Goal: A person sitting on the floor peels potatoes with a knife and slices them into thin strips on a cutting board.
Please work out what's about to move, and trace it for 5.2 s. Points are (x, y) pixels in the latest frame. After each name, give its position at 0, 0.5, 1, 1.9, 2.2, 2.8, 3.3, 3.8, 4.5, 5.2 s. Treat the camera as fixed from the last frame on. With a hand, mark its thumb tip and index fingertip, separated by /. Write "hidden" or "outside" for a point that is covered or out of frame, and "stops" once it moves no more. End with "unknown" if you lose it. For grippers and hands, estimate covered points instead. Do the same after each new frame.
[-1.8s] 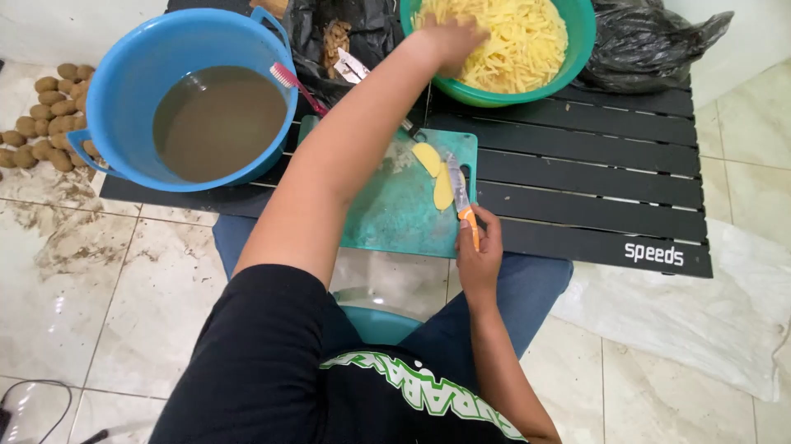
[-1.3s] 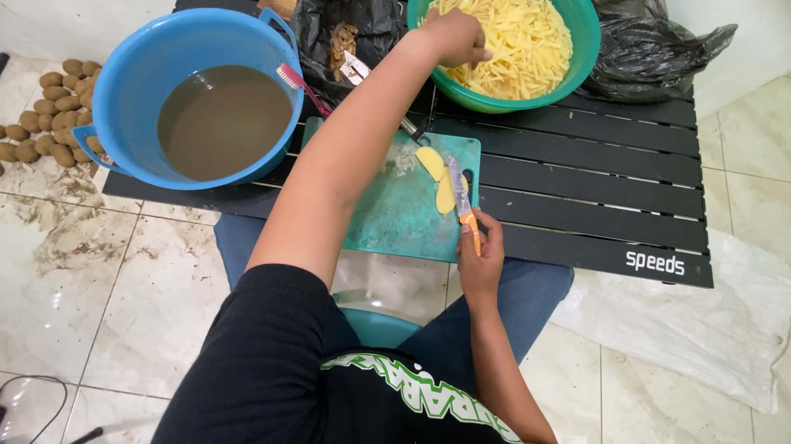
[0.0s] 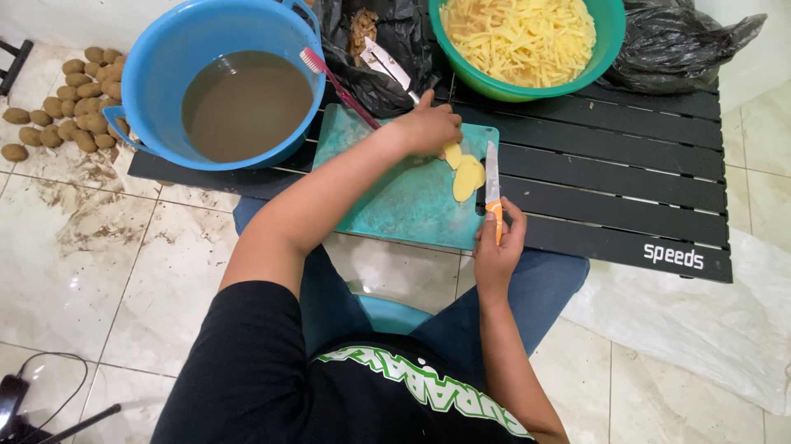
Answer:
orange-handled knife: (493, 197) (496, 201) (497, 200) (465, 223) (468, 227) (459, 223) (444, 192) (438, 194) (467, 231) (437, 191)
half-moon potato slice: (451, 154) (452, 167) (451, 173) (420, 200) (420, 201) (421, 199) stops
left hand: (439, 157)/(452, 140) (447, 171)/(447, 158) (446, 169)/(446, 165) (414, 195)/(409, 196) (414, 210)/(411, 192) (426, 211)/(423, 192) (425, 209)/(420, 189) stops
right hand: (495, 217)/(501, 201) (498, 218)/(503, 201) (494, 218)/(506, 201) (472, 241)/(472, 223) (473, 242)/(476, 222) (463, 240)/(464, 220) (452, 207)/(447, 192) (451, 208)/(444, 194) (473, 252)/(468, 231) (447, 206)/(442, 191)

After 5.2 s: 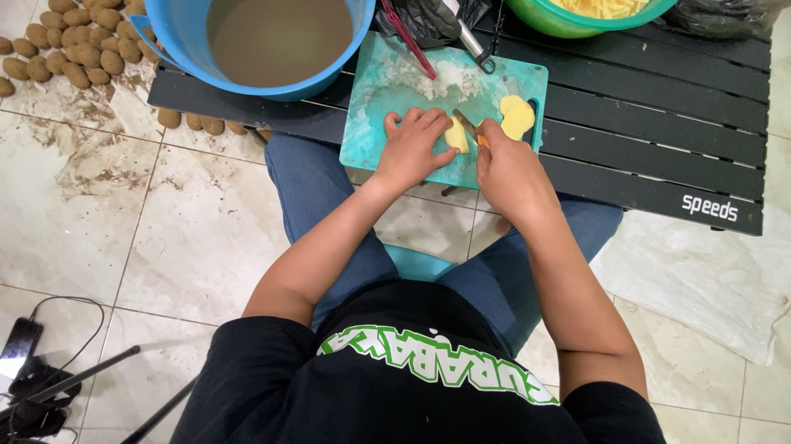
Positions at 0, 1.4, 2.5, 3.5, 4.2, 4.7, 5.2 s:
orange-handled knife: (475, 133) (497, 147) (489, 165) (474, 138) (491, 185) (478, 142) (476, 151)
right hand: (486, 149)/(479, 133) (507, 165)/(501, 148) (499, 184)/(491, 168) (485, 155)/(477, 142) (506, 207)/(495, 193) (489, 162)/(483, 147) (490, 173)/(480, 161)

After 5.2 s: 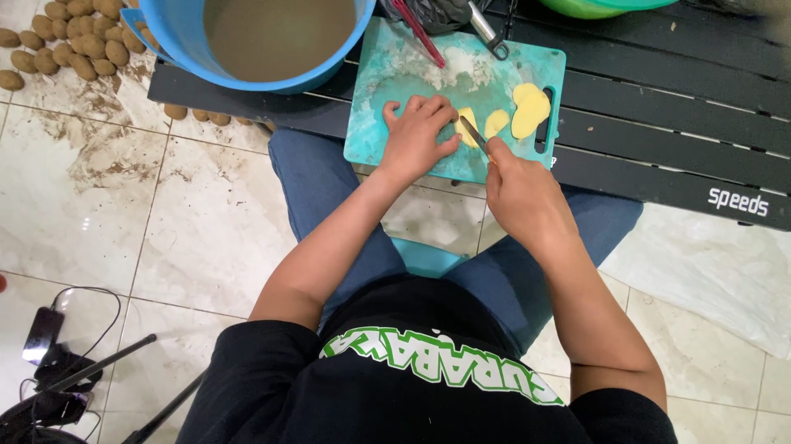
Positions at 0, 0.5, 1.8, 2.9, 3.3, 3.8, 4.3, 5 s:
orange-handled knife: (482, 143) (502, 183) (484, 153) (521, 160) (500, 160) (511, 168) (480, 166) (515, 156)
half-moon potato slice: (466, 127) (468, 127) (465, 126) (463, 130) (463, 127) (443, 122) (452, 124) (440, 65)
left hand: (456, 136)/(453, 122) (456, 135)/(453, 124) (455, 131)/(447, 127) (448, 127)/(447, 132) (448, 120)/(449, 114) (442, 141)/(441, 115) (443, 136)/(442, 122) (451, 77)/(452, 69)
right hand: (497, 167)/(487, 153) (516, 205)/(509, 190) (501, 179)/(491, 169) (542, 169)/(534, 154) (520, 171)/(512, 153) (531, 178)/(524, 160) (494, 177)/(491, 164) (534, 172)/(530, 155)

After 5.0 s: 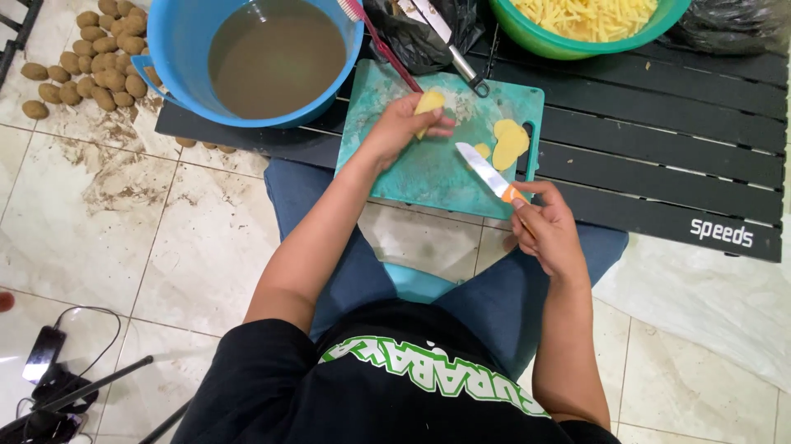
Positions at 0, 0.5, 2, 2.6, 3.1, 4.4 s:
orange-handled knife: (501, 186) (472, 159) (465, 162) stops
half-moon potato slice: (429, 104) outside hidden hidden hidden hidden
left hand: (439, 114)/(441, 107) outside (585, 6)/(578, 15) outside/(572, 5) outside outside
right hand: (518, 201)/(515, 185) (483, 177)/(483, 161) (473, 185)/(472, 165) stops

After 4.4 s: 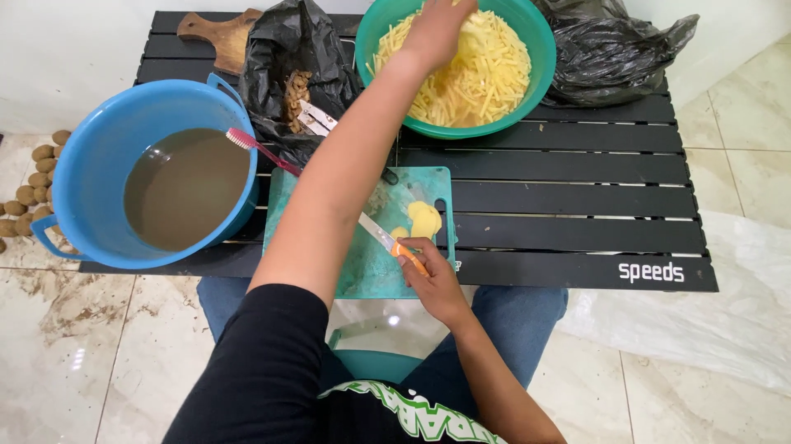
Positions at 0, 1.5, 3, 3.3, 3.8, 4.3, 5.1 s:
orange-handled knife: (389, 243) (391, 244) (394, 239) (392, 240) (390, 246) (387, 289) (453, 276)
left hand: (449, 30)/(472, 4) (441, 127)/(463, 101) (451, 45)/(458, 41) (487, 70)/(482, 74) (472, 113)/(473, 83) (421, 193)/(421, 180) (396, 235)/(383, 224)
right hand: (401, 264)/(398, 246) (403, 264)/(400, 246) (405, 261)/(403, 244) (404, 260)/(402, 244) (402, 266)/(399, 249) (405, 308)/(397, 290) (467, 296)/(464, 277)

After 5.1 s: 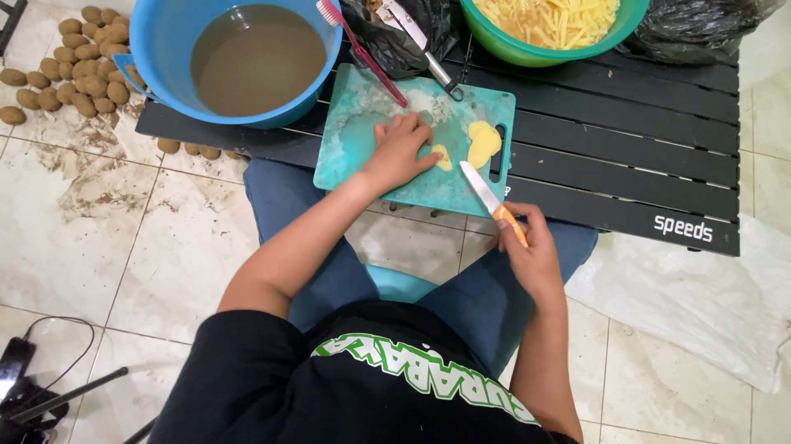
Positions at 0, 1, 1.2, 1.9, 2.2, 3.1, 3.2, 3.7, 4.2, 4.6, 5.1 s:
orange-handled knife: (493, 205) (471, 196) (462, 195) (463, 194) (461, 178) (478, 186) (470, 169) (460, 165) (460, 162) (460, 163) (470, 192)
right hand: (504, 225)/(503, 208) (479, 214)/(479, 197) (467, 214)/(468, 197) (466, 216)/(466, 196) (466, 195)/(462, 178) (486, 207)/(479, 193) (476, 191)/(468, 176) (470, 187)/(462, 169) (470, 181)/(464, 165) (469, 184)/(462, 167) (480, 213)/(474, 198)

